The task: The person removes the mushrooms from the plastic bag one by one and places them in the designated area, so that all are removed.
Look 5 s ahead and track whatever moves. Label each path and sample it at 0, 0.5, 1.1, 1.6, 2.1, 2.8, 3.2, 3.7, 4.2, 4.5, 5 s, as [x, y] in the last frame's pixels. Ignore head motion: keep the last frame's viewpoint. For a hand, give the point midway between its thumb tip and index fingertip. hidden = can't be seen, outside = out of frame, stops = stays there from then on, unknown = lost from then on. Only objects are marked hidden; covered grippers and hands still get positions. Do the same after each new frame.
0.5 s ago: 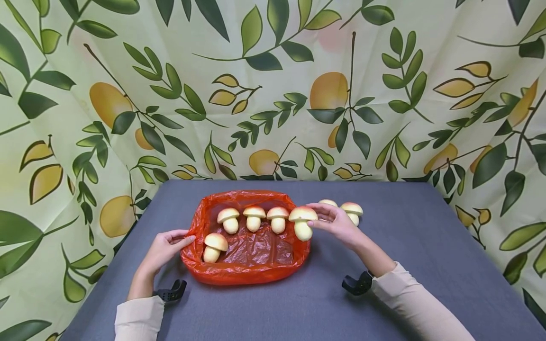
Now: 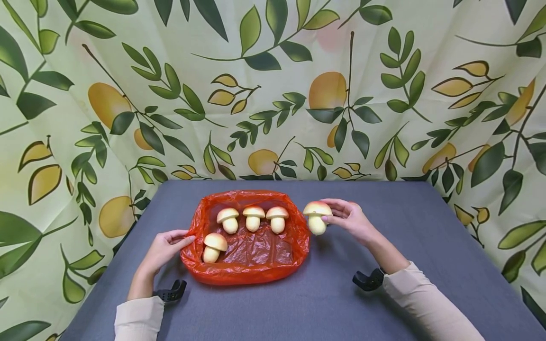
red-capped cream mushroom: [317, 217] [335, 210] [351, 202] [362, 200] [371, 201] [374, 206] [375, 208] [375, 212] stops
right hand: [324, 211] [342, 205] [360, 198] [370, 195] [380, 197] [383, 202] [385, 205] [382, 208] stops

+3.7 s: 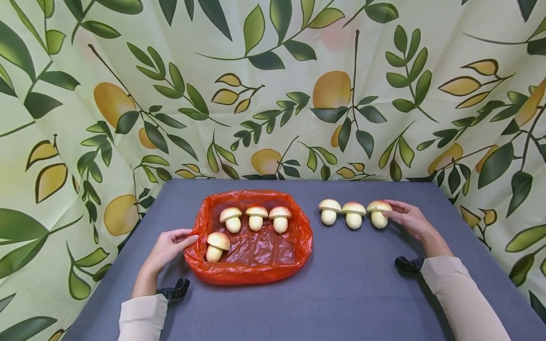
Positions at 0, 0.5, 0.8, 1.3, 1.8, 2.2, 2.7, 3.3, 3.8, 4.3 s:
right hand: [386, 208] [386, 211] [386, 211] [386, 210] [389, 207] [393, 202] [389, 197] [369, 201] [353, 207] [339, 219]

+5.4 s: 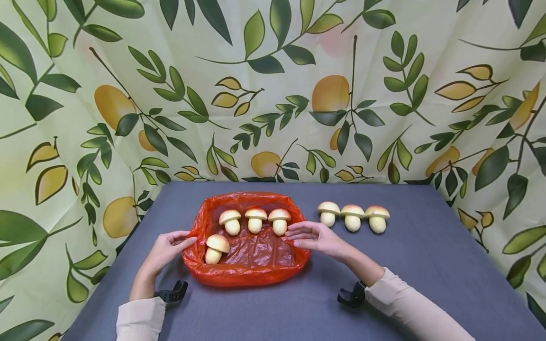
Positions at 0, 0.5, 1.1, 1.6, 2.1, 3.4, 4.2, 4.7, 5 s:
red-capped cream mushroom: [216, 248] [216, 248] [216, 248] [216, 248] [216, 248] [215, 248] [218, 246] [224, 243] [227, 242]
right hand: [293, 238] [278, 242] [261, 249] [251, 249] [237, 248] [222, 245] [223, 243] [229, 239] [232, 237]

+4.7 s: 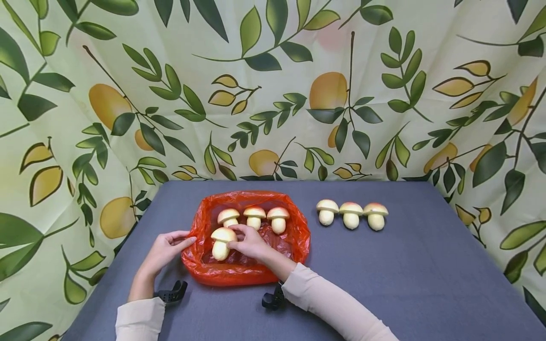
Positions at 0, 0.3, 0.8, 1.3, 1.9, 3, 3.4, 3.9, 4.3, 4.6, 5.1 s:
red-capped cream mushroom: [223, 242] [226, 241] [233, 240] [240, 240] [250, 239] [268, 237] [275, 236] [286, 236] [294, 237] [301, 236] [313, 234]
right hand: [228, 238] [231, 236] [237, 234] [245, 234] [255, 233] [272, 231] [280, 230] [293, 230] [301, 231] [307, 231] [318, 229]

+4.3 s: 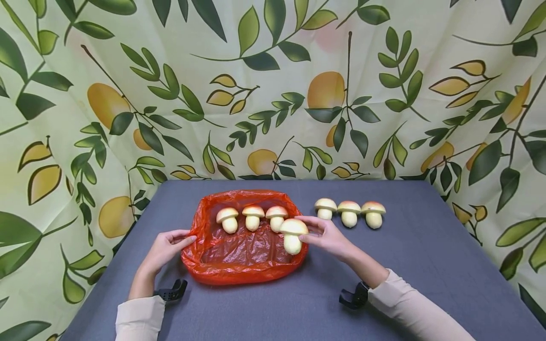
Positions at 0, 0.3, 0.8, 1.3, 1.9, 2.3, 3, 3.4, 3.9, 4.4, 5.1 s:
red-capped cream mushroom: [293, 235] [300, 234] [311, 233] [320, 234] [323, 236] [325, 237] [325, 235] [327, 235] stops
right hand: [300, 229] [306, 229] [317, 227] [326, 228] [329, 232] [330, 232] [331, 233] [332, 233] [334, 230] stops

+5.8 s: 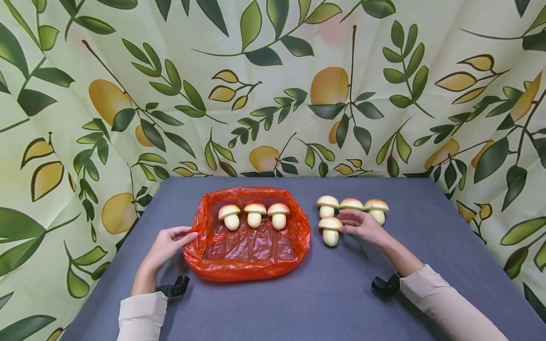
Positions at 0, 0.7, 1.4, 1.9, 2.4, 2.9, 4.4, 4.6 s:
right hand: [342, 222] [342, 216] [326, 219] [314, 221] [304, 225] [289, 230] [273, 215] [273, 217]

